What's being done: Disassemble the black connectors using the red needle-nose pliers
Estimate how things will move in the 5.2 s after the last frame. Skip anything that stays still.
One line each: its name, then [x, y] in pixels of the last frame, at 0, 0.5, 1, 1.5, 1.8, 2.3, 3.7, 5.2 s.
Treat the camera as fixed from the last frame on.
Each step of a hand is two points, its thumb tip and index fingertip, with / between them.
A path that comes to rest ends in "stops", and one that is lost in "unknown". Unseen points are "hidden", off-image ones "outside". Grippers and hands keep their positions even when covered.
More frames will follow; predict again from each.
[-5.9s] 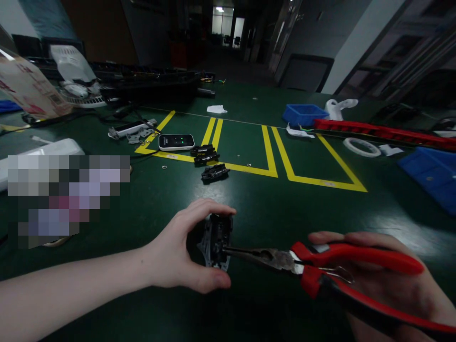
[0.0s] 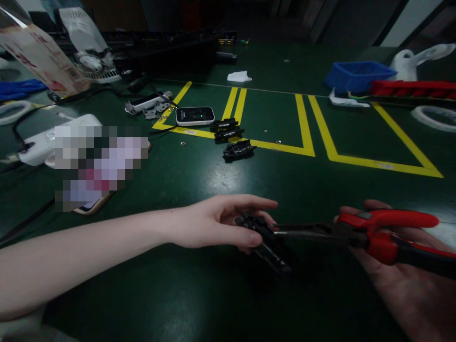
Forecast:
black plastic connector: [265, 241] [262, 235] [260, 233] [255, 219] [256, 219] [257, 212] [264, 234] [263, 236]
red needle-nose pliers: hidden [368, 236] [362, 241] [357, 237] [357, 235] [354, 234] [355, 238] [351, 241]
left hand: [263, 246]/[285, 209] [270, 255]/[281, 226] [264, 244]/[272, 224] [269, 246]/[275, 207] [267, 244]/[272, 221] [261, 233]/[264, 220] [273, 262]/[289, 224] [275, 255]/[287, 229]

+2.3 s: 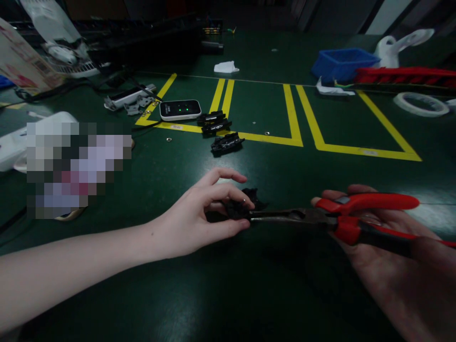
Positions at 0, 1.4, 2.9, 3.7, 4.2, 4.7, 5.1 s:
black plastic connector: [244, 205] [251, 227] [250, 229] [249, 226] stops
red needle-nose pliers: [339, 219] [339, 224] [335, 228] [332, 226] [339, 229] [329, 231] [339, 240]
left hand: [249, 226]/[252, 213] [260, 254]/[275, 215] [262, 247]/[274, 220] [261, 249]/[270, 212] [263, 245]/[273, 221] [262, 250]/[269, 215] [263, 247]/[273, 221]
right hand: [410, 220]/[361, 194] [396, 222]/[360, 197] [383, 225]/[345, 198] [383, 228]/[350, 200] [402, 236]/[361, 200] [380, 232]/[356, 199] [400, 263]/[381, 205]

